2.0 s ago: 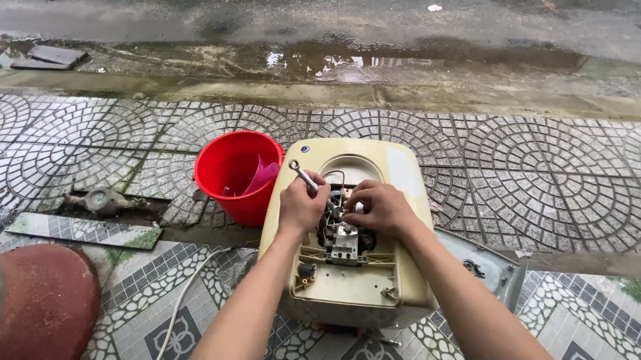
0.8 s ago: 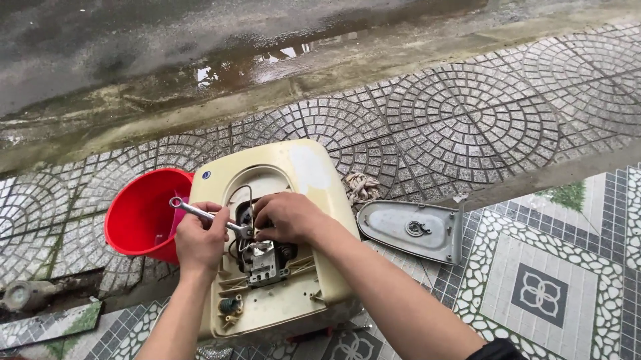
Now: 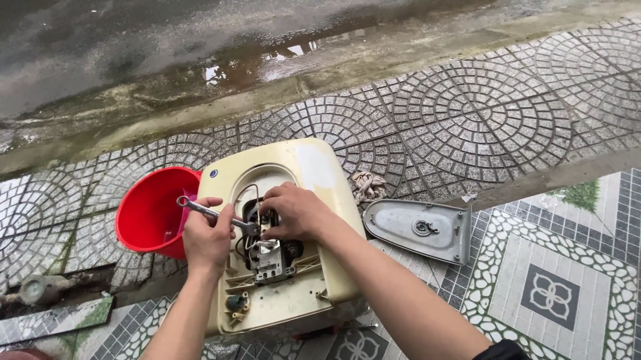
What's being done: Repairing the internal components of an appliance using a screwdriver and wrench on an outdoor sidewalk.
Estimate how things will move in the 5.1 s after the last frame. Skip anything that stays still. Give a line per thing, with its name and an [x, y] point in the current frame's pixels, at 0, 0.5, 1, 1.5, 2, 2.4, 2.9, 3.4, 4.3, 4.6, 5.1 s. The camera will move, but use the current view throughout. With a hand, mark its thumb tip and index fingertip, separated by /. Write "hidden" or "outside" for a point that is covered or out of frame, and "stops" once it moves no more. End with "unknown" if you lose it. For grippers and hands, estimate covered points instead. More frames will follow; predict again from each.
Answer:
grey plastic cover panel: [420, 230] [420, 230] [420, 230] [420, 230] [420, 230] [420, 230] [420, 230] [420, 230] [420, 230] [417, 223] [407, 215]
right hand: [264, 237]/[262, 213] [266, 235]/[261, 213] [260, 260]/[261, 219] [271, 299]/[258, 241] [276, 288]/[260, 242] [267, 280]/[260, 244] [298, 186]/[297, 182] [420, 250]/[412, 239] [380, 236]/[373, 233] [376, 230]/[371, 231] [377, 242]/[375, 241]

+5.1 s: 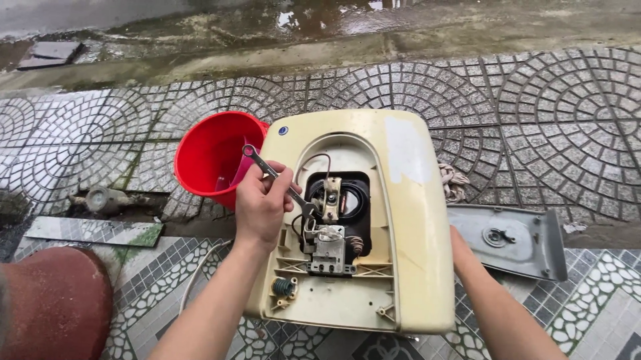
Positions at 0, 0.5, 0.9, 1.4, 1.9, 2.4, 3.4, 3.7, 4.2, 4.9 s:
silver combination wrench: [279, 181] [284, 178] [292, 191] [303, 189] [299, 191] [296, 193] [307, 196] stops
orange and blue screwdriver: hidden hidden hidden hidden [351, 330] [360, 352] [346, 147] [271, 175] [260, 176] [270, 176]
left hand: [287, 169]/[284, 169] [295, 167]/[293, 168] [306, 186]/[304, 182] [314, 192]/[301, 179] [309, 188]/[304, 189] [304, 187]/[301, 192] [286, 168]/[305, 174] [307, 183]/[303, 192] [282, 174]/[285, 187] [297, 182]/[285, 179]
right hand: [440, 252]/[436, 250] [440, 255]/[441, 253] [444, 261]/[450, 257] [414, 338]/[406, 322] [401, 345]/[366, 334] [402, 343]/[395, 340] [332, 223]/[333, 221] [314, 211]/[305, 204] [334, 215]/[345, 201] [340, 218]/[325, 200]

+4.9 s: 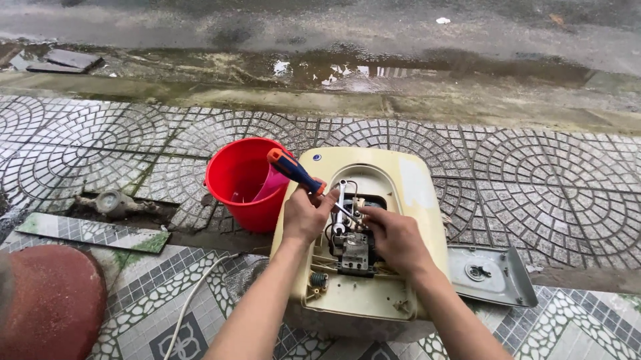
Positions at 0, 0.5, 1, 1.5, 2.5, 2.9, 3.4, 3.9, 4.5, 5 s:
orange and blue screwdriver: [312, 186] [310, 186] [310, 186] [312, 186] [370, 179] [355, 186] [330, 187] [303, 183] [312, 185] [290, 172]
left hand: [338, 191]/[324, 189] [334, 188]/[320, 187] [334, 189]/[319, 188] [336, 190]/[321, 188] [408, 199]/[394, 186] [387, 206]/[371, 187] [351, 173]/[347, 187] [302, 159]/[305, 172] [317, 164]/[321, 181] [303, 146]/[303, 159]
right hand: [367, 224]/[357, 208] [365, 231]/[357, 209] [366, 227]/[358, 206] [365, 231]/[358, 207] [373, 244]/[375, 221] [372, 248]/[373, 222] [370, 237]/[368, 228] [375, 227]/[377, 220] [385, 185]/[384, 188] [319, 188]/[312, 193]

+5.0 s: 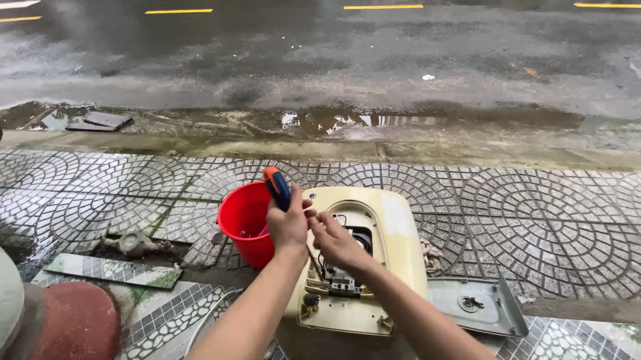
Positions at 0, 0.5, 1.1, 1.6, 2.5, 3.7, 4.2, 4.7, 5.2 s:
orange and blue screwdriver: [287, 206] [271, 199] [336, 190] [346, 196] [306, 223] [294, 241] [309, 228] [311, 228] [342, 212]
left hand: [297, 185]/[297, 196] [276, 183]/[278, 197] [333, 174]/[331, 188] [356, 186]/[344, 188] [311, 219]/[302, 231] [299, 233]/[291, 245] [302, 216]/[305, 228] [308, 215]/[306, 226] [358, 221]/[345, 213]
right hand: [311, 218]/[307, 224] [295, 230]/[296, 245] [398, 182]/[403, 185] [395, 180]/[401, 185] [371, 235]/[370, 226] [364, 211]/[364, 209] [371, 231]/[376, 232] [371, 227]/[373, 227] [362, 265]/[359, 237]

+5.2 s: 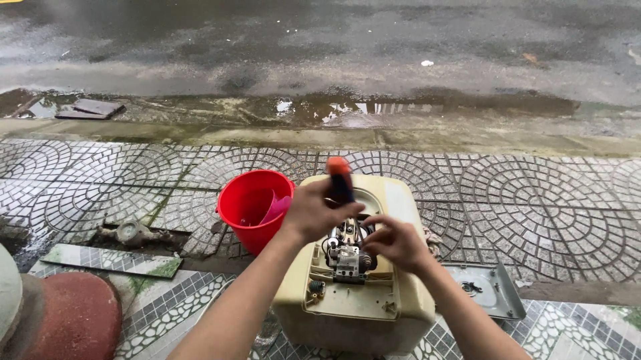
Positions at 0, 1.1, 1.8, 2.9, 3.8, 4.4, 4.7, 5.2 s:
orange and blue screwdriver: [346, 198] [370, 230] [379, 232] [395, 224] [382, 215] stops
left hand: [363, 207]/[349, 199] [380, 244]/[371, 229] [386, 248]/[379, 235] [390, 238]/[414, 181] [380, 230]/[392, 182] [377, 233]/[386, 187] [398, 227]/[392, 190] [390, 214]/[402, 189]
right hand: [365, 251]/[362, 223] [367, 275]/[368, 269] [370, 279]/[370, 272] [365, 272]/[367, 262] [376, 269]/[376, 266] [373, 274]/[374, 271] [370, 276]/[373, 273] [365, 275]/[371, 271]

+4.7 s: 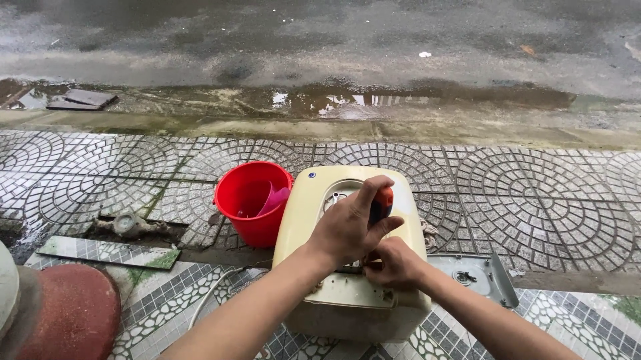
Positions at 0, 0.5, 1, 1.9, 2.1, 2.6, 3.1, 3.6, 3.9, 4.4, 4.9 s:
orange and blue screwdriver: [379, 211] [375, 208] [369, 224] [372, 230] [376, 217] [369, 222] [371, 223] [370, 221] [369, 218] [372, 222] [375, 224]
left hand: [395, 220]/[390, 183] [388, 206]/[399, 182] [385, 195]/[395, 178] [399, 194]/[405, 178] [389, 197]/[400, 174] [384, 189]/[396, 173] [387, 186]/[392, 173] [388, 185]/[388, 182] [389, 188]/[394, 179] [397, 188]/[397, 177] [399, 196]/[398, 185]

